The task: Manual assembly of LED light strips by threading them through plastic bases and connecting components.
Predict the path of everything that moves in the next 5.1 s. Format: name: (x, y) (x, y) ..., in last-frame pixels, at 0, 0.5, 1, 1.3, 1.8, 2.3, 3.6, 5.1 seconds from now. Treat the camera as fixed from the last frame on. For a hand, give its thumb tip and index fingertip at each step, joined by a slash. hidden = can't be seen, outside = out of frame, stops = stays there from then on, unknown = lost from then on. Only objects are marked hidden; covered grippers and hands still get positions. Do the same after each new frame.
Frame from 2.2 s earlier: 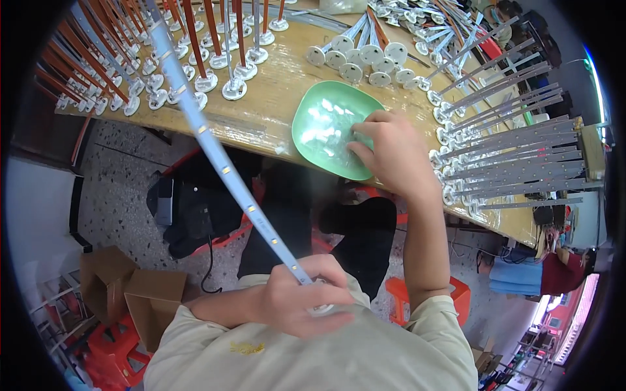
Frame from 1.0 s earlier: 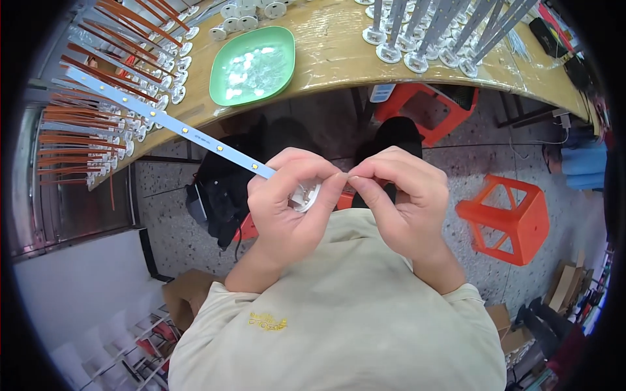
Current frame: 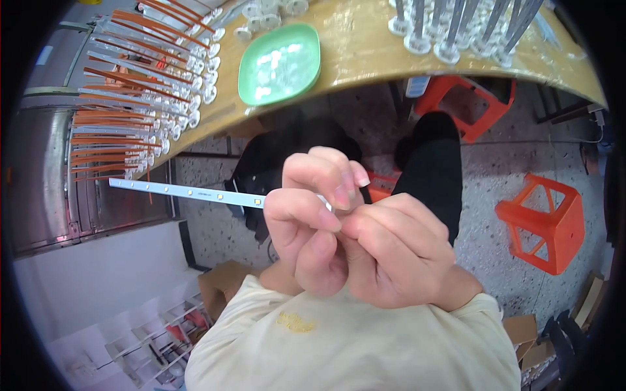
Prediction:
LED strip with round white base: (210, 195) (218, 122) (248, 102) outside outside outside hidden hidden
LED strip with round white base: hidden outside outside outside outside outside (194, 12) (259, 89)
left hand: (329, 248)/(328, 220) (356, 247)/(372, 234) (376, 215)/(392, 198) (334, 31)/(324, 23) outside outside (233, 13)/(259, 40) (303, 159)/(336, 152)
right hand: (351, 215)/(356, 215) (366, 230)/(376, 219) (379, 211)/(388, 200) (433, 160)/(423, 164) (435, 140)/(432, 147) (426, 144)/(427, 146) (345, 151)/(350, 122) (344, 196)/(344, 191)

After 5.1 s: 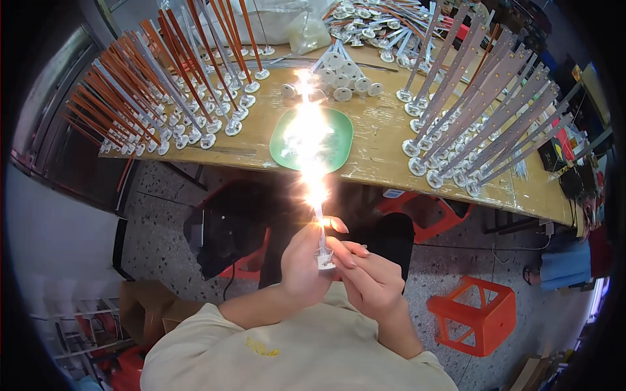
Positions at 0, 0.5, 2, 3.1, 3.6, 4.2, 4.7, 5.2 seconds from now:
LED strip with round white base: (312, 156) (258, 131) (297, 131) (301, 132) (315, 152) (370, 192) (344, 176) (347, 173)
small clear plastic disc: hidden hidden hidden (323, 138) (354, 225) (373, 247) (371, 261) (361, 266)
left hand: (313, 223)/(340, 226) (274, 204)/(305, 212) (297, 231)/(318, 235) (299, 235)/(321, 242) (327, 241)/(348, 220) (355, 255)/(378, 240) (362, 258)/(361, 260) (355, 261)/(354, 266)
right hand: (338, 262)/(342, 258) (370, 191)/(364, 193) (319, 147)/(310, 139) (330, 131)/(328, 126) (360, 233)/(362, 225) (378, 259)/(382, 247) (374, 267)/(374, 263) (365, 274)/(362, 267)

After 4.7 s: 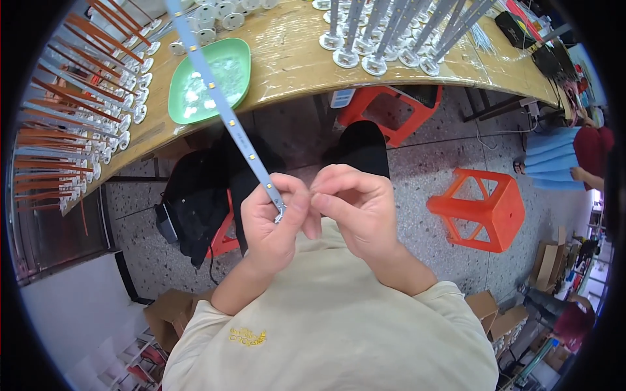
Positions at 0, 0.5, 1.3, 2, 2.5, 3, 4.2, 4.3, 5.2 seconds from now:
LED strip with round white base: (221, 106) (228, 101) (225, 110) (194, 181) (159, 173) (169, 145) (173, 184) (171, 187) (170, 189)
small clear plastic disc: (311, 194) (310, 202) hidden hidden hidden (276, 200) hidden hidden hidden
left hand: (300, 194)/(304, 195) (299, 198)/(301, 204) (287, 174)/(290, 186) (261, 173)/(248, 155) (254, 186)/(236, 158) (224, 184)/(231, 133) (243, 223)/(243, 166) (245, 226)/(242, 167) (233, 230)/(234, 169)
right hand: (319, 200)/(317, 195) (318, 210)/(312, 202) (311, 193)/(314, 195) (286, 207)/(291, 201) (273, 209)/(278, 204) (281, 208)/(281, 205) (288, 232)/(290, 230) (286, 235)/(288, 232) (286, 238)/(288, 234)

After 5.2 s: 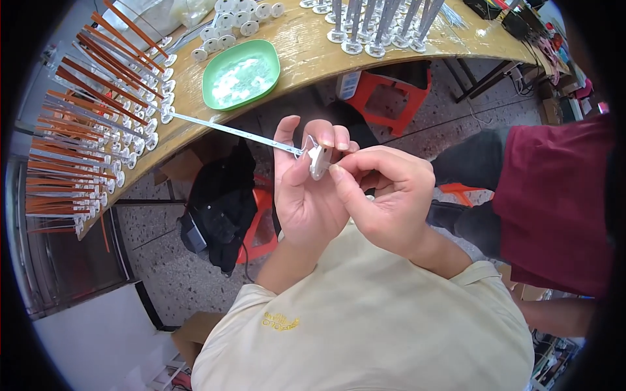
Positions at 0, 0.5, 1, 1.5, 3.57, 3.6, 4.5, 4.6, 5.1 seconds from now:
LED strip with round white base: (235, 132) (214, 145) (187, 198) (171, 254) (218, 146) (220, 144) (230, 122) (199, 123) (173, 60)
left hand: (299, 158)/(292, 113) (315, 171)/(291, 123) (301, 219)/(282, 186) (291, 254)/(252, 233) (259, 176)/(243, 134) (264, 175)/(249, 133) (322, 178)/(302, 134) (317, 174)/(285, 132) (183, 71)/(182, 78)
right hand: (341, 170)/(342, 166) (340, 179)/(345, 177) (325, 224)/(327, 225) (311, 245)/(307, 246) (294, 188)/(290, 174) (299, 189)/(294, 174) (329, 198)/(333, 187) (346, 199)/(342, 189) (349, 132)/(350, 133)

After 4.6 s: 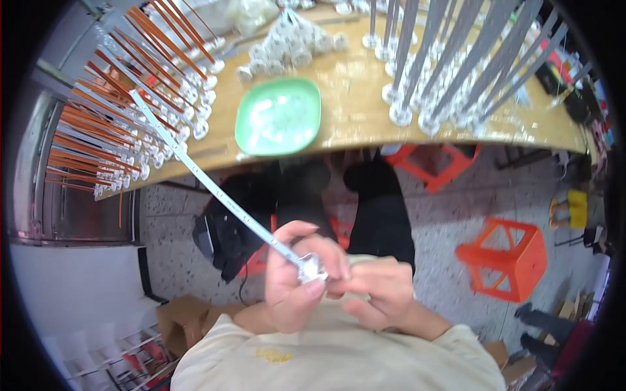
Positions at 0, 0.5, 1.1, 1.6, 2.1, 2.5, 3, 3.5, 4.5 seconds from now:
LED strip with round white base: (213, 190) (210, 81) hidden hidden hidden hidden hidden hidden hidden
LED strip with round white base: hidden (396, 17) hidden hidden hidden hidden (379, 7) (298, 105) (268, 127)
left hand: (314, 275)/(299, 218) (218, 98)/(217, 102) (230, 43)/(224, 46) (237, 39)/(229, 41) (339, 37)/(330, 2) (376, 74)/(376, 48) (378, 61)/(374, 58) (308, 178)/(319, 168) (296, 249)/(300, 194)
right hand: (337, 297)/(338, 283) (378, 193)/(379, 194) (362, 195)/(366, 197) (358, 195)/(363, 195) (363, 191)/(367, 191) (361, 191)/(368, 195) (364, 192)/(369, 197) (338, 283)/(357, 253) (315, 272)/(320, 261)

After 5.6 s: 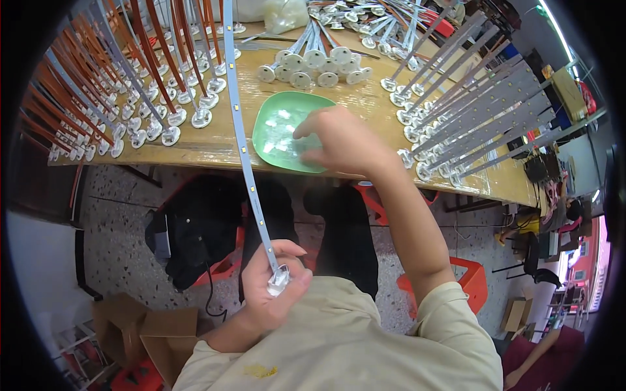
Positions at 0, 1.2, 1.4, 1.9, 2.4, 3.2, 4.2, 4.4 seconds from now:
LED strip with round white base: (244, 152) (250, 159) (277, 152) (297, 158) (244, 146) (291, 150) stops
small clear plastic disc: hidden (345, 245) (356, 263) (353, 263) (351, 263) (354, 264) (349, 259) (346, 259)
left hand: (306, 274)/(296, 248) (321, 269)/(302, 239) (327, 275)/(310, 241) (342, 268)/(328, 241) (332, 265)/(315, 241) (334, 263)/(312, 242) (325, 259)/(307, 238) (324, 259)/(306, 238)
right hand: (312, 152)/(305, 139) (349, 260)/(359, 247) (361, 282)/(366, 270) (359, 269)/(369, 258) (355, 269)/(354, 265) (355, 279)/(364, 265) (353, 280)/(361, 261) (352, 280)/(359, 260)

